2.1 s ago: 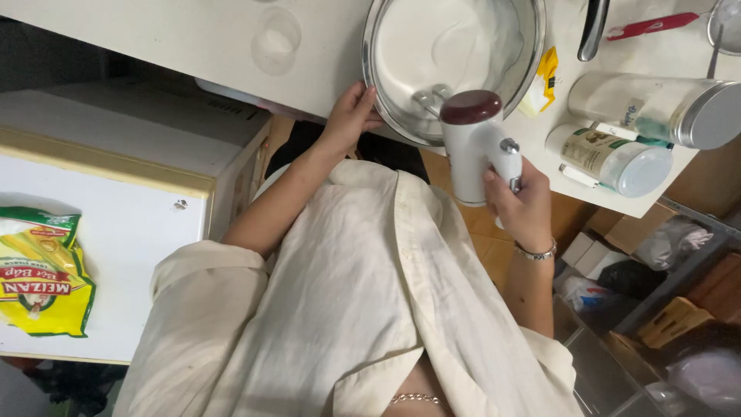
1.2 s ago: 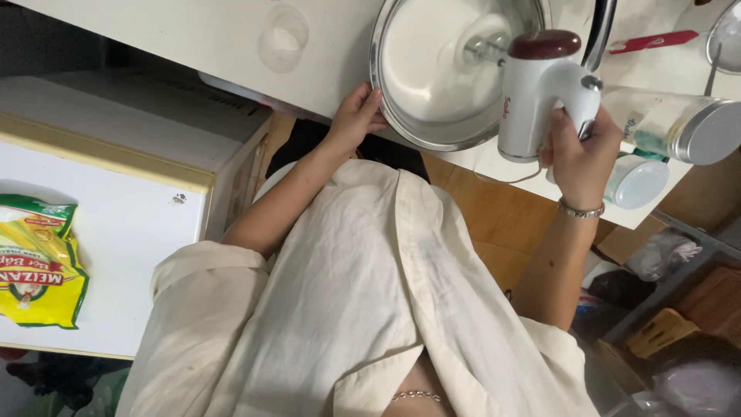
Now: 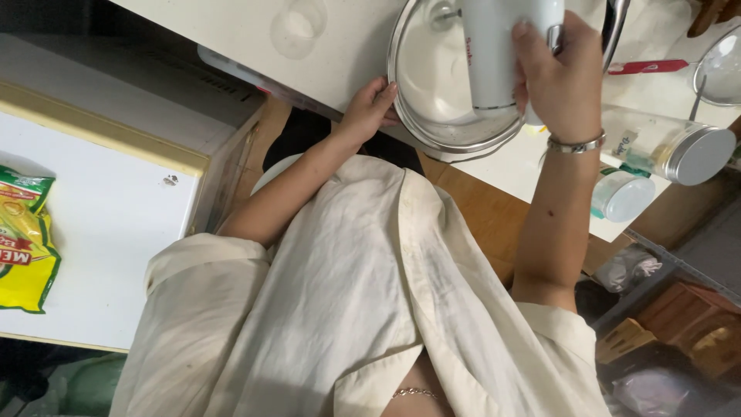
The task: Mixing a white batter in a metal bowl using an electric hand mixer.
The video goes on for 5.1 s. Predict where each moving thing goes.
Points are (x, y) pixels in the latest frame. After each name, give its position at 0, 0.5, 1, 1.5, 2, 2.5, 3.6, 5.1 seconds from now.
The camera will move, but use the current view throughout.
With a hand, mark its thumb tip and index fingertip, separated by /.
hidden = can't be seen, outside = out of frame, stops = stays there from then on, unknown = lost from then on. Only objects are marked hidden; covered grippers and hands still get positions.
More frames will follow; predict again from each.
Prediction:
white and maroon electric hand mixer: (505, 42) (469, 71) (472, 118) (504, 111) (524, 60) (517, 109) (534, 45) (456, 92)
left hand: (393, 85)/(401, 89) (393, 82)/(401, 86) (394, 81)/(402, 87) (395, 80)/(404, 85) (394, 82)/(402, 88) (395, 81)/(402, 85) (396, 82)/(403, 88) (389, 12)/(403, 17)
right hand: (521, 24)/(520, 45) (480, 77)/(484, 88) (485, 134)/(486, 138) (518, 119)/(516, 128) (543, 60)/(540, 77) (532, 118)/(532, 130) (562, 32)/(553, 49) (468, 105)/(471, 108)

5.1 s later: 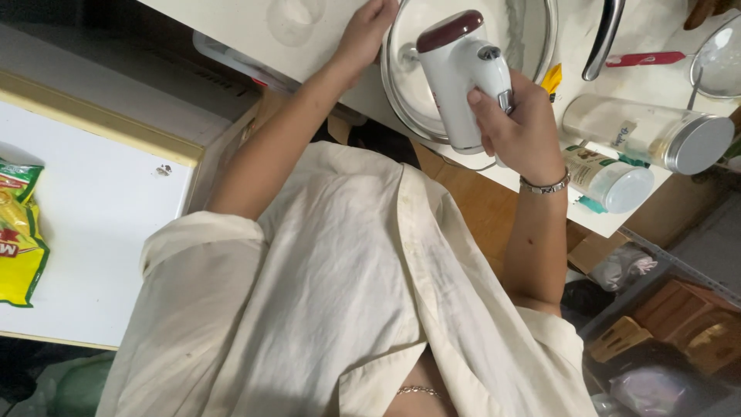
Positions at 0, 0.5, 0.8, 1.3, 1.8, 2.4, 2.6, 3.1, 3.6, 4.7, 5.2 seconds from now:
white and maroon electric hand mixer: (461, 79) (466, 81) (470, 75) (463, 94) (477, 115) (523, 115) (539, 98) (535, 63) (501, 64) (509, 94) (504, 97)
left hand: (392, 2)/(405, 8) (394, 2)/(400, 12) (382, 81)/(399, 89) outside/(398, 5) outside outside outside outside outside (386, 5)/(397, 8) (376, 48)/(394, 59)
right hand: (472, 92)/(475, 96) (478, 95)/(479, 103) (484, 85)/(482, 91) (479, 112)/(477, 115) (494, 132)/(492, 134) (544, 127)/(539, 130) (559, 107)/(552, 115) (554, 70)/(548, 78) (519, 77)/(512, 83) (545, 132)/(521, 97) (544, 139)/(513, 102)

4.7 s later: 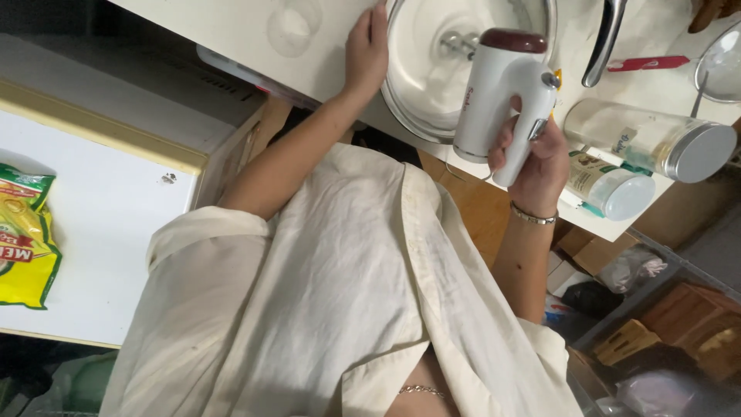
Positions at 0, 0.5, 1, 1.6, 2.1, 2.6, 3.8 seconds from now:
white and maroon electric hand mixer: (505, 97) (499, 100) (509, 97) (529, 90) (522, 79) (484, 69) (458, 104)
metal mixing bowl of white batter: (468, 58) (466, 62) (467, 59) (473, 63) (477, 62) (445, 33) (427, 11)
left hand: (383, 13)/(394, 15) (373, 54)/(391, 65) (379, 79)/(393, 86) (398, 22)/(397, 50) (393, 29)/(396, 44) outside/(370, 11) outside
right hand: (541, 134)/(517, 100) (540, 141)/(509, 105) (535, 135)/(516, 105) (552, 114)/(538, 98) (544, 104)/(531, 95) (496, 94)/(483, 81) (446, 131)/(441, 130)

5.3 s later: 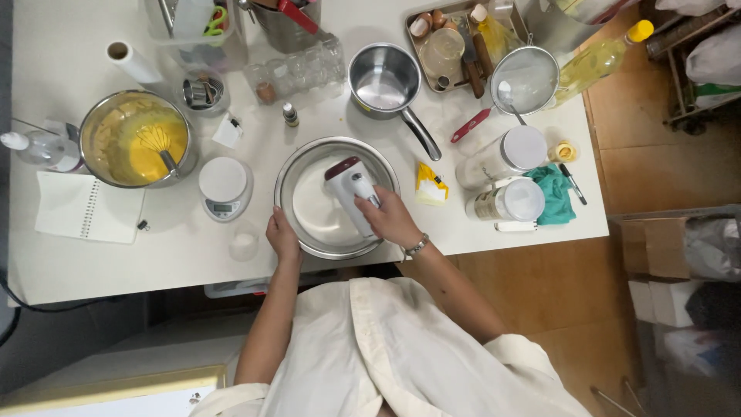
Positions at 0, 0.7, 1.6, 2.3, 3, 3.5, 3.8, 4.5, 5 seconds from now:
white and maroon electric hand mixer: (354, 195) (332, 219) (369, 240) (385, 209) (348, 191) (329, 209) (333, 223) (345, 236) (353, 206)
metal mixing bowl of white batter: (337, 197) (340, 197) (338, 198) (340, 200) (340, 199) (341, 200) (342, 200) (341, 203) (357, 203)
left hand: (275, 207)/(292, 209) (279, 207)/(294, 211) (278, 209)/(294, 210) (280, 210)/(297, 213) (280, 210)/(297, 214) (280, 211)/(297, 214) (282, 211)/(298, 216) (280, 226)/(297, 222) (332, 256)/(344, 261)
right hand: (357, 200)/(361, 207) (338, 229)/(341, 233) (374, 249)/(373, 253) (391, 212)/(391, 217) (352, 197)/(355, 201) (335, 219)/(338, 221) (337, 235)/(342, 237) (358, 237)/(355, 239) (367, 202)/(361, 205)

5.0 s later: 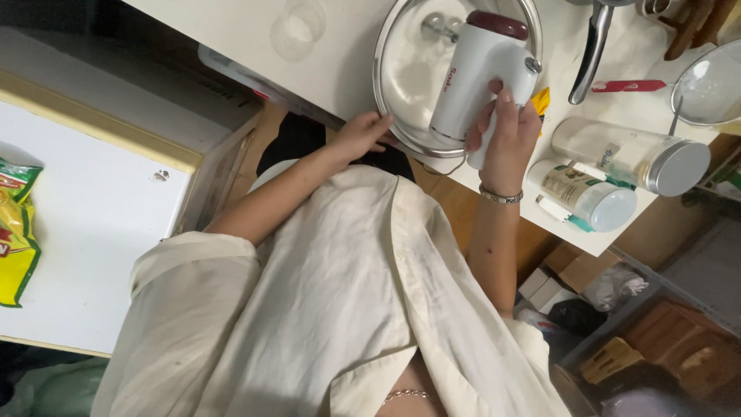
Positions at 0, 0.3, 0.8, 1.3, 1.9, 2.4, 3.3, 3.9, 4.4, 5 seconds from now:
white and maroon electric hand mixer: (484, 81) (463, 108) (465, 136) (472, 90) (471, 144) (466, 105) (474, 147) (483, 85) (474, 141) (499, 95)
metal mixing bowl of white batter: (457, 70) (458, 67) (458, 65) (464, 69) (462, 69) (466, 68) (468, 72) (472, 73) (472, 70) (485, 78)
left hand: (389, 112)/(393, 125) (380, 65)/(385, 74) (380, 53)/(385, 64) (408, 137)/(408, 142) (395, 24)/(397, 39) (397, 113)/(400, 116) (400, 31)/(397, 46) (397, 100)/(403, 101) (406, 11)/(413, 15) (406, 101)/(411, 99)
right hand: (509, 91)/(492, 87) (487, 124)/(471, 120) (482, 157)/(472, 152) (492, 103)/(476, 101) (489, 166)/(478, 158) (483, 122)/(469, 118) (490, 171)/(479, 164) (502, 100)/(484, 97) (496, 168)/(484, 159) (515, 113)/(499, 106)

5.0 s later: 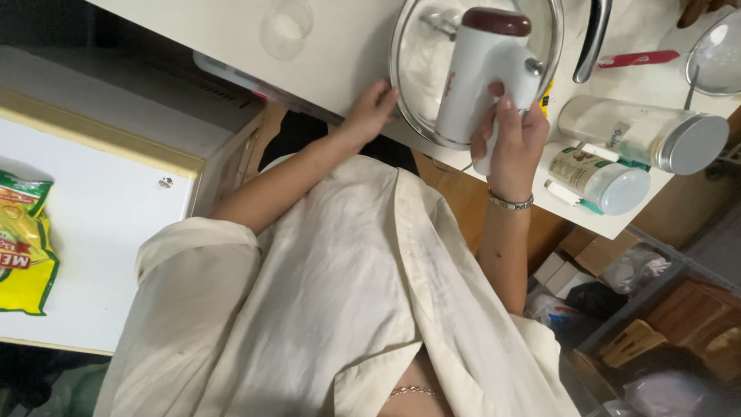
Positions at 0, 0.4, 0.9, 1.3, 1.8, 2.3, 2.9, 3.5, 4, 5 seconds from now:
white and maroon electric hand mixer: (487, 79) (464, 107) (470, 114) (491, 70) (472, 131) (482, 81) (470, 126) (485, 77) (466, 124) (468, 103)
left hand: (396, 90)/(401, 87) (392, 45)/(396, 54) (395, 45)/(401, 53) (411, 118)/(408, 121) (405, 2)/(407, 24) (405, 106)/(407, 112) outside/(411, 17) (411, 116)/(408, 124) outside/(408, 8) (392, 35)/(398, 45)
right hand: (504, 98)/(488, 91) (484, 133)/(472, 124) (483, 136)/(473, 129) (510, 85)/(495, 78) (489, 155)/(478, 145) (496, 97)/(481, 93) (488, 151)/(477, 143) (501, 91)/(483, 88) (484, 151)/(474, 141) (489, 121)/(476, 114)

